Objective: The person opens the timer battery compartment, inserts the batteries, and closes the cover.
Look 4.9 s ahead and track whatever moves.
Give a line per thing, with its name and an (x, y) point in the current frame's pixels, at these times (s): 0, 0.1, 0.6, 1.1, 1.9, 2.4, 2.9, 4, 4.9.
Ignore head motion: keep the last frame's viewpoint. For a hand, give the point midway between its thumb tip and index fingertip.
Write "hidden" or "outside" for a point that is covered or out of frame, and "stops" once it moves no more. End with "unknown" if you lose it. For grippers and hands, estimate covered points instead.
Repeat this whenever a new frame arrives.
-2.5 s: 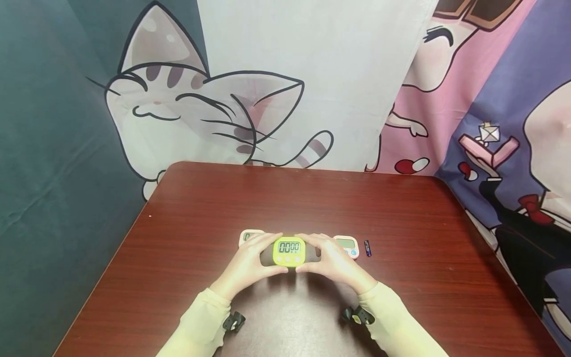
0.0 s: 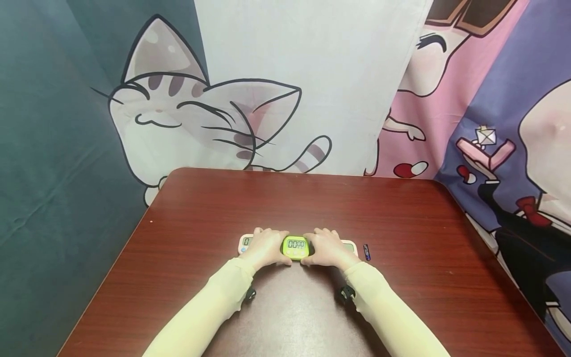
left hand: (290, 250) (290, 249) (291, 245) (295, 236) (313, 244) (331, 250) (334, 252) (337, 255) (334, 247)
right hand: (302, 251) (302, 251) (302, 245) (312, 242) (348, 250) stops

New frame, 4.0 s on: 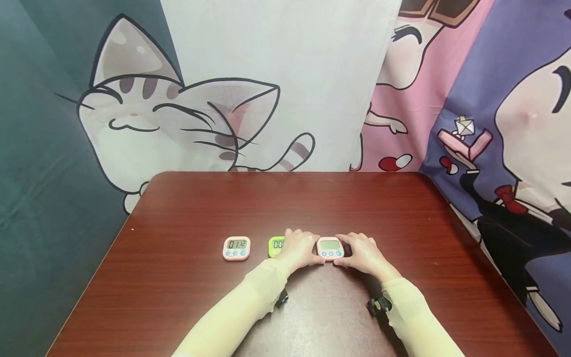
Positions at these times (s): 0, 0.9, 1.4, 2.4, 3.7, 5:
pink digital timer: (330, 248) (327, 250) (323, 246) (321, 249) (316, 249) (319, 245)
right hand: (336, 251) (334, 252) (331, 248) (318, 252) (314, 254) (324, 249)

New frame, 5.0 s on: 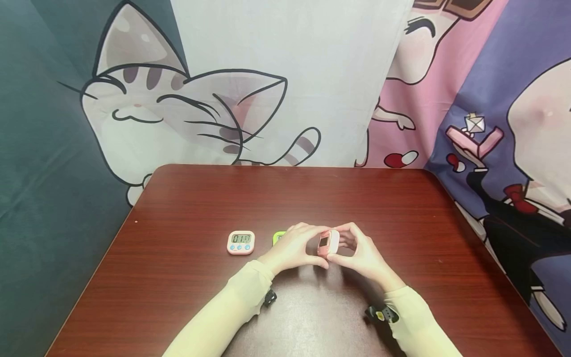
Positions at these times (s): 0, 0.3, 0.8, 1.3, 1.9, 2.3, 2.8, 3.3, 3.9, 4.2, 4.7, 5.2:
left hand: (329, 248) (328, 244) (327, 244) (323, 241) (322, 238) (323, 237) (323, 238) (324, 240) (324, 243) (323, 240) (325, 240) (328, 247)

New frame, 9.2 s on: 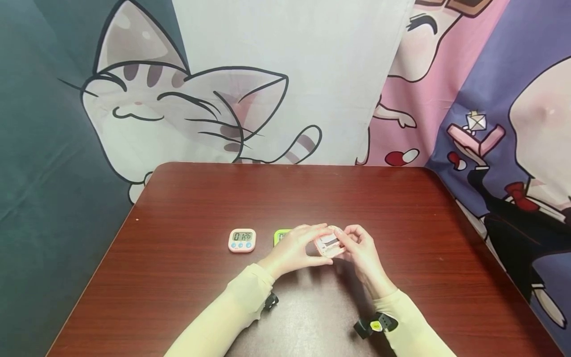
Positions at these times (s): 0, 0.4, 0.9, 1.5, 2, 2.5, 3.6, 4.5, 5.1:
small dark battery: (358, 239) (358, 239) (358, 239) (358, 239) (357, 239) (356, 241) (337, 235) (329, 238) hidden
left hand: (332, 248) (333, 248) (330, 246) (325, 241) (324, 241) (324, 241) (323, 240) (323, 241) (324, 244)
right hand: (340, 235) (341, 235) (342, 233) (360, 238) (358, 246) (362, 249) (341, 238) (332, 241) (319, 252)

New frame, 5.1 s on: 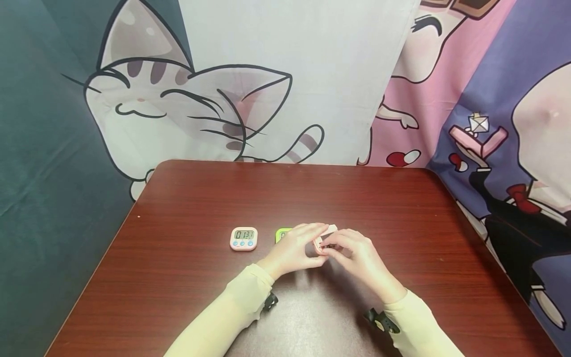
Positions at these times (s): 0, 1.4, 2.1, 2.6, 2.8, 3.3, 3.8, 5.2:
right hand: (322, 251) (334, 248) (335, 246) (337, 245) (337, 243) (335, 231) (338, 230) (334, 240)

